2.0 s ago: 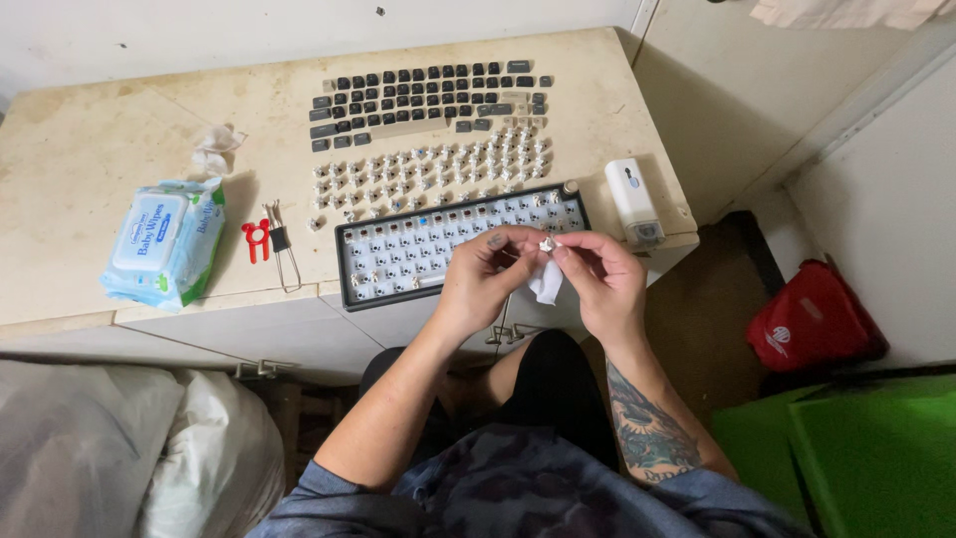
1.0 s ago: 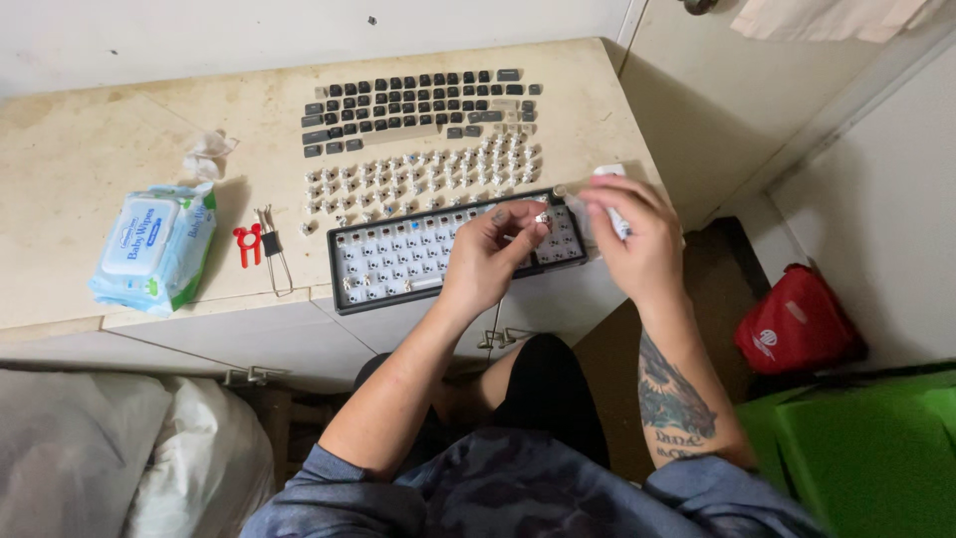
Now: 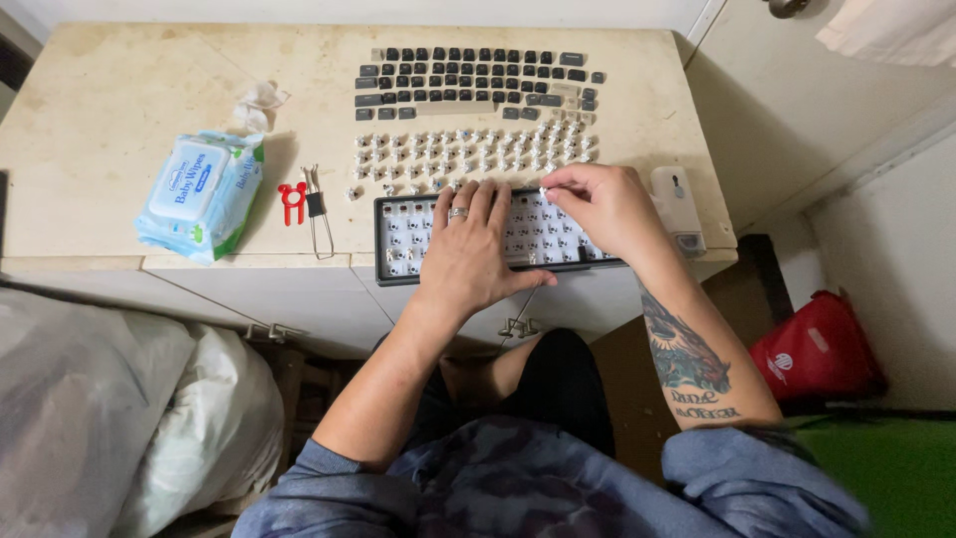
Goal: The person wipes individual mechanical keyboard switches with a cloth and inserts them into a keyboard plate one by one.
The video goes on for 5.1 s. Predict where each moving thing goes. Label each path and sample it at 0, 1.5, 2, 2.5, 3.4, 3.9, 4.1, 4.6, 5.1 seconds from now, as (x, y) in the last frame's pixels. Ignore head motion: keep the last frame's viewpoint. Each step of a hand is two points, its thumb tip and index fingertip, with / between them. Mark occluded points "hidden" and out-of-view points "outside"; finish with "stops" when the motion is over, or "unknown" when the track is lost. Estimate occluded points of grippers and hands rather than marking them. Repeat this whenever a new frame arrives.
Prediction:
left hand: (553, 288)/(496, 183) (550, 286)/(494, 185) (549, 285)/(495, 186) (548, 287)/(497, 187) (554, 283)/(517, 198) (528, 287)/(464, 193) (524, 290)/(462, 197) (517, 298)/(459, 198) (524, 291)/(476, 195)
right hand: (551, 194)/(548, 183) (541, 199)/(537, 192) (538, 197)/(537, 193) (539, 196)/(538, 197) (545, 207)/(541, 201) (528, 220)/(513, 200) (519, 217)/(506, 197) (518, 229)/(498, 196) (515, 229)/(498, 200)

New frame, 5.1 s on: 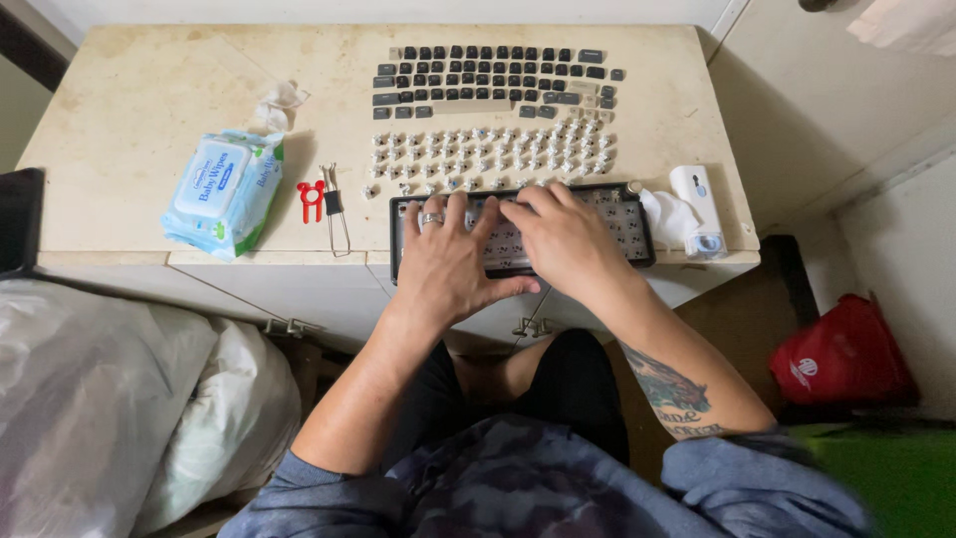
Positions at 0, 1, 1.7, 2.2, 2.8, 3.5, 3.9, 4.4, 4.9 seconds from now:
white cleaning wipe: (666, 217) (666, 217) (666, 217) (687, 214) (628, 245) (632, 260) (625, 253) stops
white keyboard switch: hidden hidden hidden (648, 202) (636, 227) (633, 236) stops
left hand: (536, 298)/(489, 200) (569, 118)/(563, 126) (591, 105)/(587, 110) (644, 218)/(648, 195) (624, 240)/(628, 230) (634, 258)/(647, 232) (623, 255)/(638, 231) (622, 252)/(621, 229) (627, 250)/(635, 228)
right hand: (528, 234)/(512, 204) (633, 162)/(637, 129) (686, 173)/(684, 153) (673, 205)/(676, 202) (643, 243)/(652, 229) (650, 232)/(637, 232) (638, 241)/(630, 233) (634, 242)/(626, 233) (651, 238)/(629, 237)

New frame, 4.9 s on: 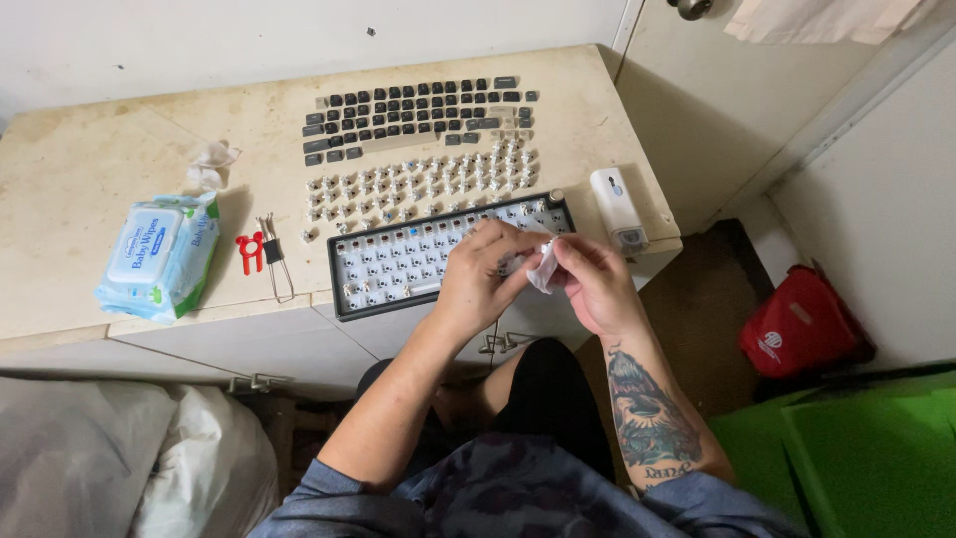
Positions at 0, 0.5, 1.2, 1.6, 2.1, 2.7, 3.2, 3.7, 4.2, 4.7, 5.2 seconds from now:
white cleaning wipe: (547, 266) (560, 248) (593, 221) hidden hidden hidden hidden hidden (572, 208) stops
white keyboard switch: (544, 250) (534, 241) (521, 223) (517, 218) (510, 210) (511, 212) (494, 215) (484, 221) (485, 221) hidden hidden
left hand: (539, 262)/(540, 240) (530, 256)/(527, 236) (523, 238)/(513, 218) (513, 235)/(511, 212) (507, 301)/(455, 208) (501, 306)/(457, 207) (497, 303)/(453, 208) (496, 304)/(451, 209) (496, 302)/(450, 211) stops
right hand: (567, 246)/(549, 248) (575, 240)/(569, 237) (562, 218)/(559, 202) (526, 220)/(523, 210) (517, 216)/(512, 202) (525, 216)/(514, 204) (502, 221)/(497, 209) (488, 224)/(486, 214) stops

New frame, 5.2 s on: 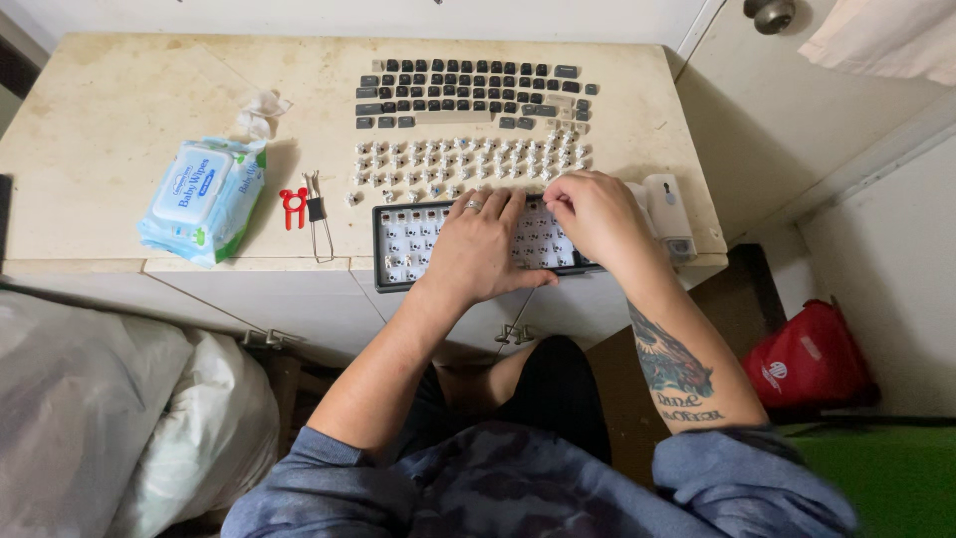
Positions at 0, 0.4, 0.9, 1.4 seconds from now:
left hand: (550, 283)/(512, 194) (521, 295)/(474, 189) (488, 296)/(472, 193) (489, 300)/(468, 185)
right hand: (552, 203)/(551, 199) (543, 221)/(534, 207) (547, 230)/(542, 211) (565, 209)/(562, 190)

